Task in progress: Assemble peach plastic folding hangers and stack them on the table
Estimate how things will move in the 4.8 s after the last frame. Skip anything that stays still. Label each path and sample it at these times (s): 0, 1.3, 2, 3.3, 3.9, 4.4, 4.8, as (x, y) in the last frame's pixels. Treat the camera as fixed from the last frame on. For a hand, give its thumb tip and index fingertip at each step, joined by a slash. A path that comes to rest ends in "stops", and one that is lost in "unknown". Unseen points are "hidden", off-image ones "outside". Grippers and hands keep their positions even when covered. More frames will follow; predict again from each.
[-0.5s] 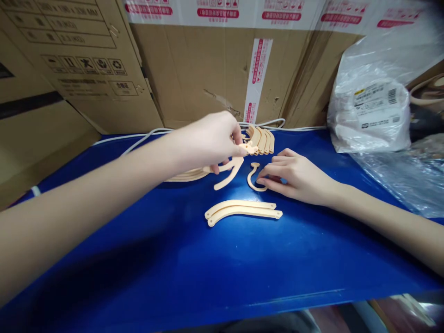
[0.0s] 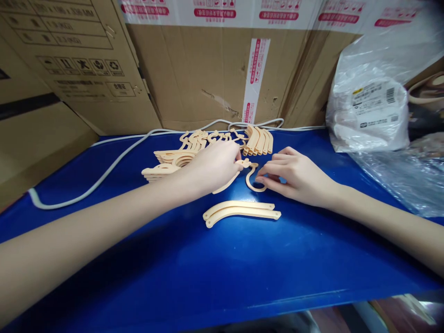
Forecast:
peach plastic hanger hook: (248, 181) (248, 181) (248, 181) (251, 182) (266, 165) (260, 156) (257, 160)
peach curved hanger arm: (241, 212) (241, 212) (241, 212) (244, 212) (260, 206) (200, 200) (213, 198)
left hand: (240, 163)/(236, 165) (206, 189)/(224, 181) (204, 192)/(225, 181) (227, 208)/(224, 209) (226, 188)/(222, 192) (214, 167)/(214, 181) (223, 201)/(209, 199)
right hand: (258, 180)/(259, 182) (250, 181)/(242, 173) (251, 179)/(243, 173) (262, 170)/(259, 170) (251, 175)/(253, 175) (251, 168)/(253, 177) (248, 175)/(249, 179)

